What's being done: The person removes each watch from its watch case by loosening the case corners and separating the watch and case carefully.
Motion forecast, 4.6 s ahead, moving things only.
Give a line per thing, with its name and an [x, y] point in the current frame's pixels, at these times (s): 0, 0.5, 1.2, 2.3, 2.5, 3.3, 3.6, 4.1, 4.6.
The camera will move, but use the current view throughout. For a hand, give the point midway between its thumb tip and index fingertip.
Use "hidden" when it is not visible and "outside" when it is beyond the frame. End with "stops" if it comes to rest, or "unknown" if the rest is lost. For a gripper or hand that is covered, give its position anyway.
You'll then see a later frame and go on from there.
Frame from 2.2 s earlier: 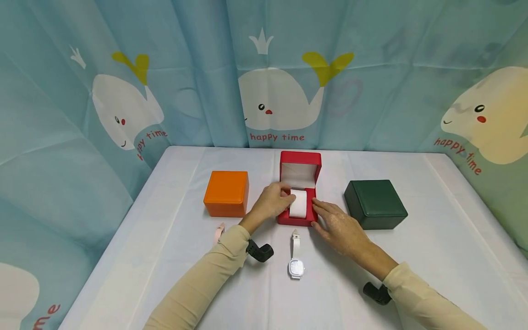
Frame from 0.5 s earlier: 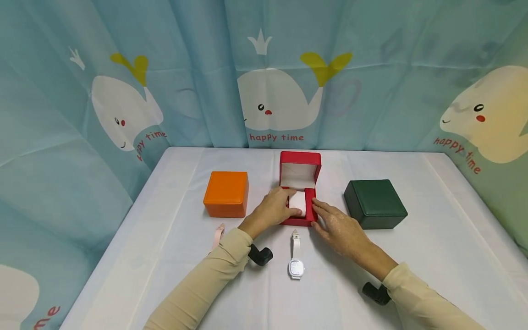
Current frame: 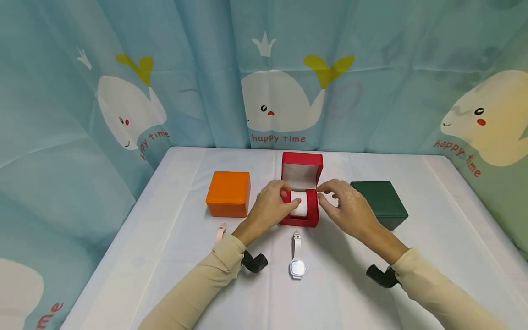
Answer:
left hand: [295, 196] [291, 196] [293, 208] stops
right hand: [318, 195] [310, 161] [308, 162] [308, 165] [309, 168] [309, 180] [310, 181] [310, 188] [311, 193]

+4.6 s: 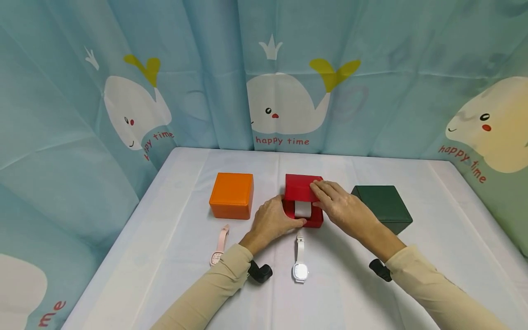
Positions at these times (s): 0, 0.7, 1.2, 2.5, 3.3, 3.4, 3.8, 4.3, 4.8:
left hand: [295, 211] [296, 211] [296, 212] [296, 210] [296, 210] [296, 210] [296, 210] [295, 207] [302, 197]
right hand: [315, 196] [316, 207] [316, 212] [313, 214] [313, 216] [313, 216] [313, 215] [312, 215] [331, 207]

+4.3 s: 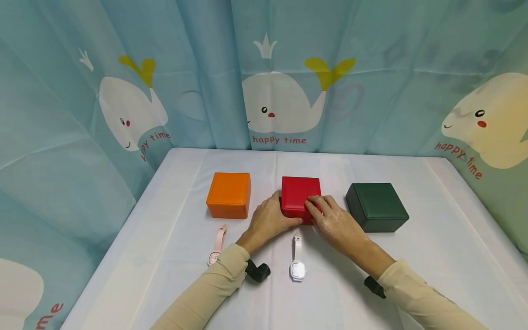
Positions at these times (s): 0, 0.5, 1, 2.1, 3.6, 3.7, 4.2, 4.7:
left hand: [292, 206] [298, 195] [338, 186] [370, 212] [369, 207] [369, 206] [373, 195] [373, 191]
right hand: [309, 214] [327, 206] [367, 202] [394, 214] [387, 218] stops

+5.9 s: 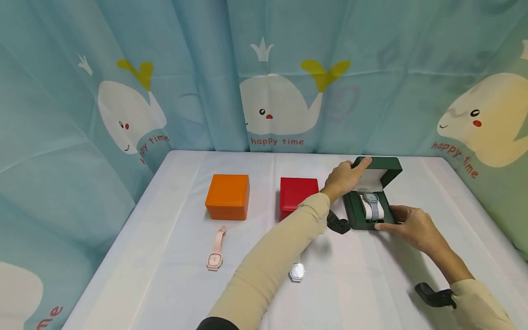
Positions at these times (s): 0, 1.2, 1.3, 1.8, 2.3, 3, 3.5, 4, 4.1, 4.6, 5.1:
blue-gray wristwatch: [372, 203] [373, 205] [373, 206] [370, 204] [370, 204] [371, 203] [375, 202] [380, 201] [382, 202] [380, 210] [375, 218]
white watch cushion: [369, 208] [370, 209] [370, 209] [368, 208] [368, 209] [368, 208] [369, 205] [373, 202] [374, 203] [372, 211] [367, 220]
left hand: [364, 167] [370, 196] [369, 205] [364, 238] [360, 244] [362, 243] unknown
right hand: [383, 219] [364, 202] [365, 203] [367, 207] [368, 207] [368, 207] [373, 207] [378, 205] [378, 206] [377, 216] [373, 224]

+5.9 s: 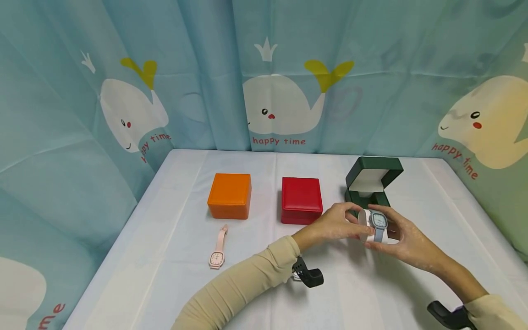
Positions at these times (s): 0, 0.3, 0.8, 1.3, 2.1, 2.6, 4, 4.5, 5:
blue-gray wristwatch: [379, 223] [378, 226] [378, 226] [378, 230] [381, 228] [380, 228] [385, 241] [388, 245] [382, 262]
right hand: [368, 226] [367, 229] [370, 230] [370, 232] [371, 231] [372, 229] [382, 228] [387, 234] [382, 245]

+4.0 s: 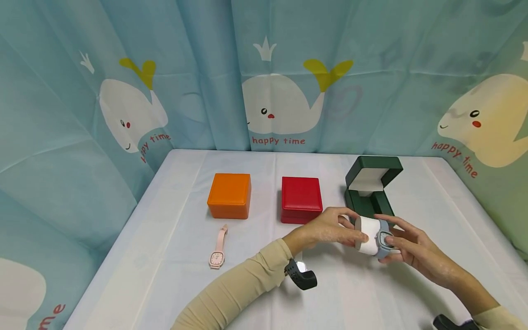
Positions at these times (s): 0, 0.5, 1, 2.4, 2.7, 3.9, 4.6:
blue-gray wristwatch: [384, 240] [388, 244] [382, 261] [385, 255] stops
white watch cushion: [369, 235] [366, 230] [365, 225] stops
left hand: [363, 229] [361, 226] [359, 221] stops
right hand: [382, 227] [387, 233] [382, 244] [383, 239] [384, 243] stops

